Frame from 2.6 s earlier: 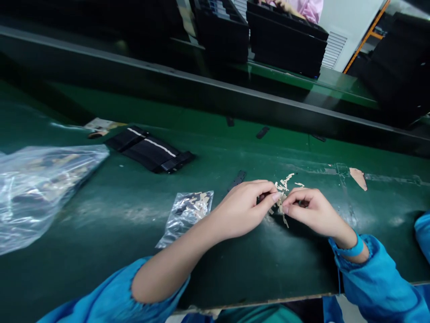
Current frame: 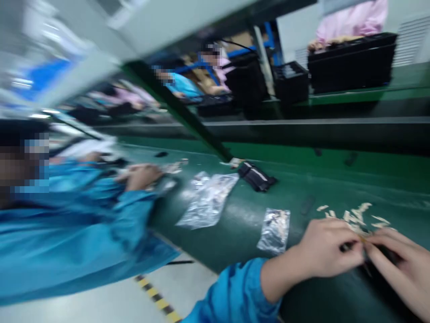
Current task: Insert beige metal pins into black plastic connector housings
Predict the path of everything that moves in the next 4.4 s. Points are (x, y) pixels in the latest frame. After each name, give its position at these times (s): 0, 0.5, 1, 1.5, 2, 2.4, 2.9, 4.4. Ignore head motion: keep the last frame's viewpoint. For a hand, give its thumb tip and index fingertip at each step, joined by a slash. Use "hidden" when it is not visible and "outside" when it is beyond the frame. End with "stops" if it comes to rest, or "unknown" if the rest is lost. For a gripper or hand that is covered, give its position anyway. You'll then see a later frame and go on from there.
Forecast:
black plastic housing: (308, 205) (308, 205) (308, 205) (308, 205) (308, 205) (308, 205) (308, 205) (347, 224)
small beige metal pin: (363, 240) (355, 229) (358, 231) (350, 224) (355, 231) (356, 230) (357, 235) (358, 229)
left hand: (357, 245)/(360, 248) (358, 238)/(353, 228) (356, 233)/(356, 227) (346, 225)/(350, 229) (351, 234)/(355, 240) (354, 234)/(356, 232) (367, 236)/(352, 245) (358, 234)/(347, 208)

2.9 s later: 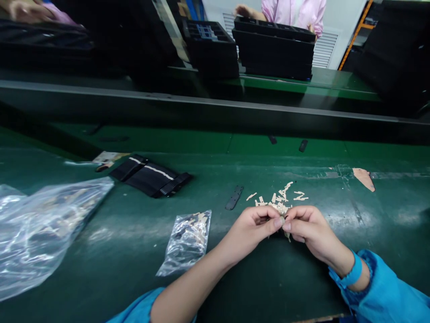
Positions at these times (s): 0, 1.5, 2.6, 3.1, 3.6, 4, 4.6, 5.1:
black plastic housing: (234, 197) (276, 211) (280, 216) stops
small beige metal pin: (283, 221) (286, 213) stops
left hand: (289, 219)/(279, 231) (285, 219)/(279, 196) (287, 230)/(285, 201) (285, 231)/(285, 201) (286, 231)/(286, 202) (286, 231)/(286, 202) (286, 232)/(287, 203) (285, 236)/(287, 207)
right hand: (279, 227)/(284, 229) (288, 217)/(289, 216) (289, 218)/(290, 218) (289, 218)/(290, 218) (289, 218)/(290, 218) (289, 218)/(289, 217) (288, 213)/(288, 218) (292, 214)/(291, 222)

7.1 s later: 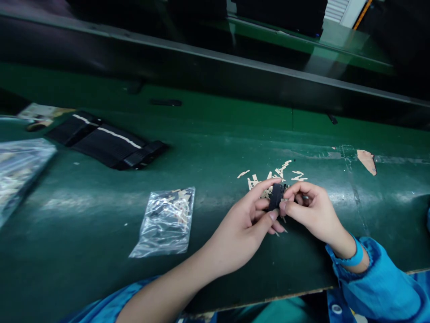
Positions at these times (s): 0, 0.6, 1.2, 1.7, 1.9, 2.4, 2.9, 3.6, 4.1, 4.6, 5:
black plastic housing: (275, 197) (277, 201) (279, 202) (276, 213) (273, 210) (282, 201) (277, 212) (279, 199) (280, 200) (278, 206) (278, 207)
small beige metal pin: (283, 199) hidden hidden hidden (283, 198) (285, 191) hidden hidden hidden hidden hidden
left hand: (280, 211)/(281, 182) (281, 216)/(284, 188) (280, 215)/(287, 187) (275, 212)/(287, 184) (274, 206)/(287, 190) (282, 207)/(278, 232) (281, 204)/(280, 221) (277, 204)/(278, 208) (276, 205)/(279, 209) (283, 206)/(282, 215) (282, 207)/(282, 214)
right hand: (279, 205)/(283, 202) (279, 204)/(288, 209) (277, 202)/(287, 211) (279, 210)/(275, 204) (278, 208)/(278, 209) (282, 201)/(283, 205) (283, 207)/(284, 206) (288, 198)/(293, 201) (288, 198)/(293, 202) (287, 202)/(294, 203) (287, 201)/(296, 198)

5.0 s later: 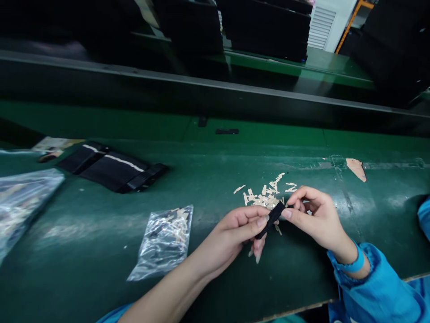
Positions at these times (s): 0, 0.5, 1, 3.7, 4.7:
small clear bag of beige pins: (163, 242) (163, 242) (163, 242) (163, 242) (176, 238)
left hand: (274, 218)/(275, 225) (275, 222)/(275, 228) (277, 227)/(278, 234) (115, 185)/(94, 181) (188, 243)/(197, 240)
right hand: (279, 212)/(288, 209) (285, 204)/(290, 211) (282, 212)/(282, 201) (301, 162)/(300, 151) (277, 208)/(278, 182)

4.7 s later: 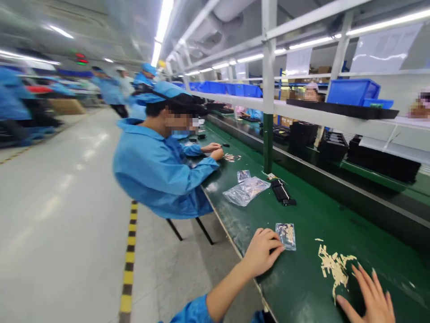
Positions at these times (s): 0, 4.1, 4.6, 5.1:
small clear bag of beige pins: (286, 236) (310, 250) (307, 250) (307, 257)
left hand: (282, 246)/(283, 250) (311, 247)/(310, 251) (309, 242)/(313, 244) (308, 238)/(313, 232)

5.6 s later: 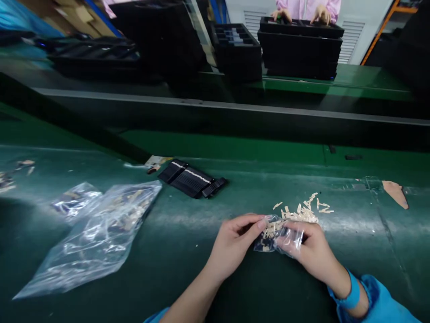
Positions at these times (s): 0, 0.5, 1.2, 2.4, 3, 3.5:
small clear bag of beige pins: (278, 236) (281, 235) (282, 234) (206, 270) (199, 270) (199, 270)
small bunch of beige pins: hidden hidden hidden (290, 265) (300, 280) (300, 280)
left hand: (266, 223)/(270, 220) (268, 225)/(272, 224) (268, 233)/(271, 237) (274, 274)/(278, 262) (248, 271)/(259, 246) (220, 188)/(212, 180)
right hand: (276, 241)/(274, 238) (280, 238)/(279, 241) (283, 241)/(288, 247) (304, 272)/(308, 262) (310, 272)/(305, 271) (301, 261)/(298, 266)

